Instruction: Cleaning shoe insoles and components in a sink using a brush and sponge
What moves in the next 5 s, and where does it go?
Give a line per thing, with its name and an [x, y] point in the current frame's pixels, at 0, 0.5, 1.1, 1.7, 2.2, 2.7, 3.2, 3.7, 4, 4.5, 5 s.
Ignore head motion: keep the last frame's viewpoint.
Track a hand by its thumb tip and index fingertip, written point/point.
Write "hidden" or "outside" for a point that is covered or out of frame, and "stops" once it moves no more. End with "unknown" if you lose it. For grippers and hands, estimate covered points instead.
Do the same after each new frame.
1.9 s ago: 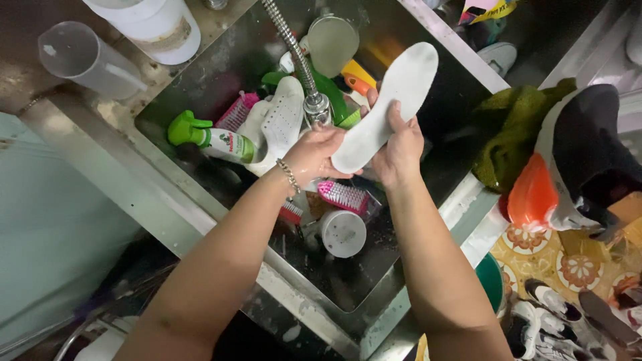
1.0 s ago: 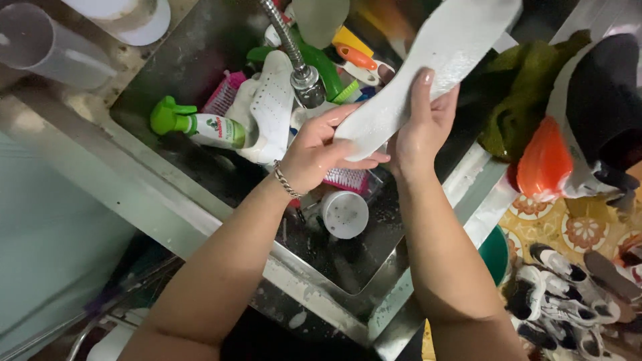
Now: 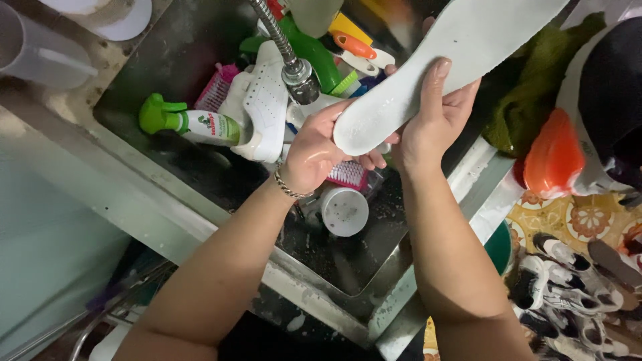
white shoe insole: [439, 62] [441, 55] [372, 66] [341, 91] [250, 234] [232, 270] [234, 263] [239, 256] [238, 256] [235, 259] [239, 256]
pink scrub brush: [347, 174] [347, 174] [347, 174] [343, 184] [339, 196] [267, 277] [276, 247] [261, 278] [266, 269] [258, 276] [252, 288]
left hand: [352, 159]/[379, 108] [356, 147]/[378, 98] [333, 95]/[383, 116] [324, 150]/[351, 118] [244, 260]/[200, 190] [242, 309]/[229, 227] [242, 298]/[232, 222] [248, 288]/[241, 218] [249, 285]/[240, 213] [243, 291]/[237, 216] [251, 287]/[235, 212]
right hand: [444, 61]/[459, 39] [444, 59]/[452, 44] [363, 128]/[377, 109] [336, 163]/[345, 147] [340, 206]/[357, 175] [265, 291]/[249, 261] [277, 268]/[273, 233] [253, 299]/[258, 266] [257, 290]/[257, 256] [244, 301]/[245, 269] [238, 312]/[238, 285]

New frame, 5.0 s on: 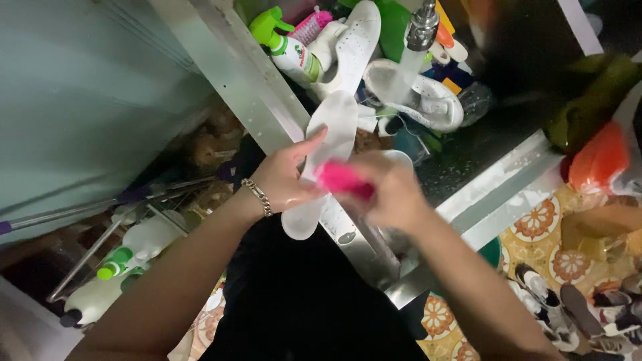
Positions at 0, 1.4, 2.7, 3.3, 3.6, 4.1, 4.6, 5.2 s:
white shoe insole: [321, 162] [318, 161] [389, 66] [376, 95] [359, 116] [312, 149] [343, 145] [339, 141]
pink scrub brush: [345, 179] [349, 164] [434, 118] [429, 162] [454, 185] [385, 150] [372, 172] [365, 205]
left hand: [328, 189]/[324, 127] [325, 196]/[324, 127] [408, 72]/[381, 29] [378, 86]/[355, 78] [346, 101]/[325, 67] [284, 158]/[281, 122] [316, 160]/[335, 151] [334, 193]/[323, 136]
right hand: [326, 197]/[333, 175] [326, 182]/[337, 154] [415, 112]/[410, 110] [409, 163]/[404, 143] [430, 184]/[421, 165] [366, 144]/[371, 133] [353, 181]/[368, 152] [346, 214]/[359, 193]

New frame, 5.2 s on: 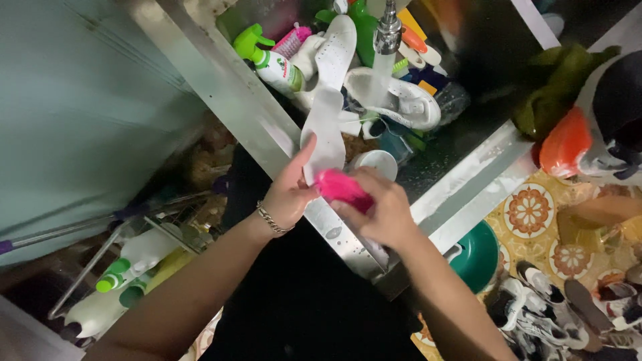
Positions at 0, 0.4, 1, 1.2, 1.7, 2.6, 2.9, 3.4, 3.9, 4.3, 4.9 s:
white shoe insole: [323, 140] [320, 140] [324, 141] [324, 140] [327, 156] [300, 197] [293, 204] [300, 217] [301, 217] [303, 210] [301, 217]
pink scrub brush: [343, 190] [357, 174] [331, 195] [347, 177] [394, 143] [355, 168] [343, 173] [334, 187] [330, 189] [354, 163] [330, 187]
left hand: [322, 189]/[308, 136] [319, 191]/[305, 139] [323, 193]/[305, 140] [322, 189]/[306, 139] [311, 199]/[303, 144] [273, 229]/[291, 195] [296, 215]/[303, 190] [316, 214]/[317, 199] stops
right hand: [330, 205]/[342, 184] [347, 191]/[357, 175] [319, 212]/[323, 186] [329, 193]/[336, 173] [388, 154]/[400, 138] [343, 185]/[353, 161] [333, 188]/[340, 168] [327, 200]/[334, 179] [321, 203]/[328, 182] [344, 177]/[357, 160] [315, 201]/[331, 184]

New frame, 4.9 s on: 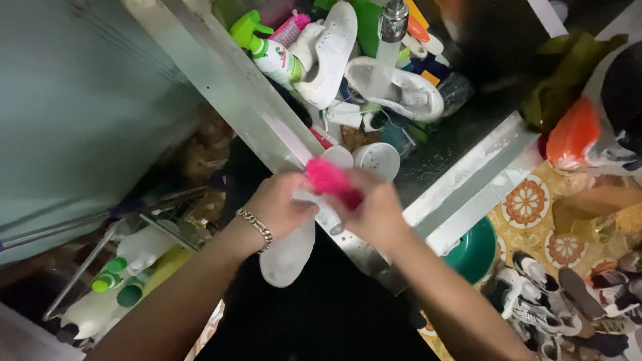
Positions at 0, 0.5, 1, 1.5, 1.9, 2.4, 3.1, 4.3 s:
pink scrub brush: [333, 183] [335, 186] [336, 174] [342, 165] [361, 163] [352, 177] [325, 197] [360, 166]
left hand: [317, 208]/[317, 193] [317, 209]/[315, 194] [317, 208]/[317, 195] [319, 208]/[318, 196] [316, 206]/[318, 194] [317, 208]/[317, 193] [330, 207]/[319, 156] [333, 204]/[311, 159]
right hand: [318, 197]/[334, 180] [322, 202]/[330, 182] [329, 188]/[343, 171] [337, 178]/[348, 164] [350, 182]/[364, 165] [339, 191]/[348, 175] [316, 214]/[320, 190] [353, 180]/[362, 164]

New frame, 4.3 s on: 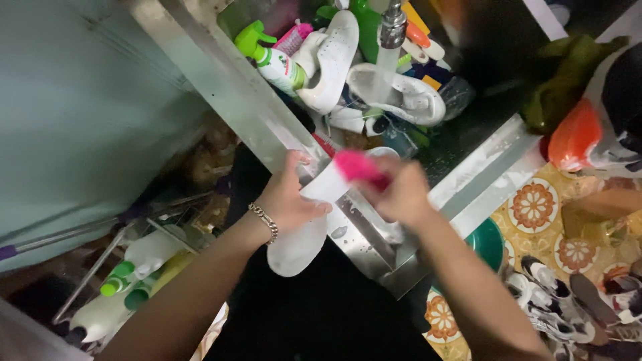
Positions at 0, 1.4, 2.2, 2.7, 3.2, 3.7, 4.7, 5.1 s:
white shoe insole: [313, 211] [357, 118] [355, 106] [365, 93] [372, 83] [366, 72] [397, 73] [385, 86]
pink scrub brush: [361, 170] [388, 128] stops
left hand: [334, 209]/[313, 164] [364, 112]/[352, 112] [354, 96]/[356, 92] [369, 70]/[366, 73] [369, 61]/[367, 72] [372, 47]/[363, 54] [366, 36]/[353, 48] [366, 41]/[369, 31]
right hand: [354, 184]/[362, 168] [391, 76]/[386, 79] [393, 62]/[388, 54] [393, 64]/[394, 49] [405, 58]/[408, 45] [391, 67]/[391, 53] [419, 81]/[416, 78] [387, 86]/[388, 78]

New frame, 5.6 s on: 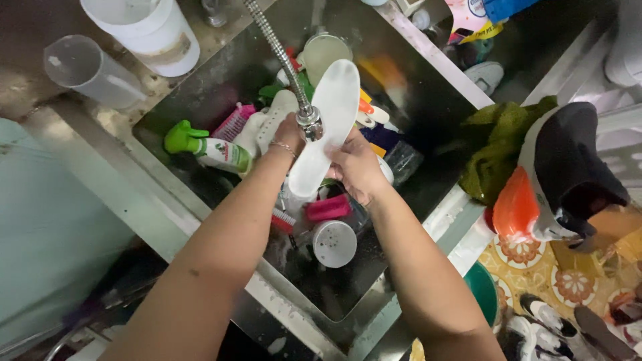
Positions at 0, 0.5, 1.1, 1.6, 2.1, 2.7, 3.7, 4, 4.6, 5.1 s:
white shoe insole: [326, 130] [347, 111] [413, 121] [380, 194] [400, 171] [373, 173] [374, 148] [385, 147] [382, 139] [416, 165]
white sneaker: [379, 170] [365, 176] [341, 186] [332, 193] [366, 167] [382, 159] [382, 159] [382, 159] [382, 159] hidden
white sneaker: [271, 124] [271, 124] [271, 124] [271, 124] [271, 124] [295, 154] [344, 145] [347, 136] [345, 135] [367, 145]
left hand: [305, 129]/[301, 121] [321, 140]/[313, 127] [340, 198]/[324, 183] [313, 177]/[311, 181] [333, 148]/[328, 147] [278, 132]/[274, 145] [331, 131]/[325, 129] [342, 138]/[319, 132] [348, 122]/[313, 121] [321, 177]/[322, 159]
right hand: [324, 147]/[326, 131] [336, 131]/[344, 112] [397, 111]/[423, 110] [377, 175]/[382, 160] [387, 162]/[411, 147] [358, 182]/[360, 179] [333, 150]/[357, 141] [340, 136]/[357, 135] [341, 132]/[363, 134] [371, 156]/[396, 149]

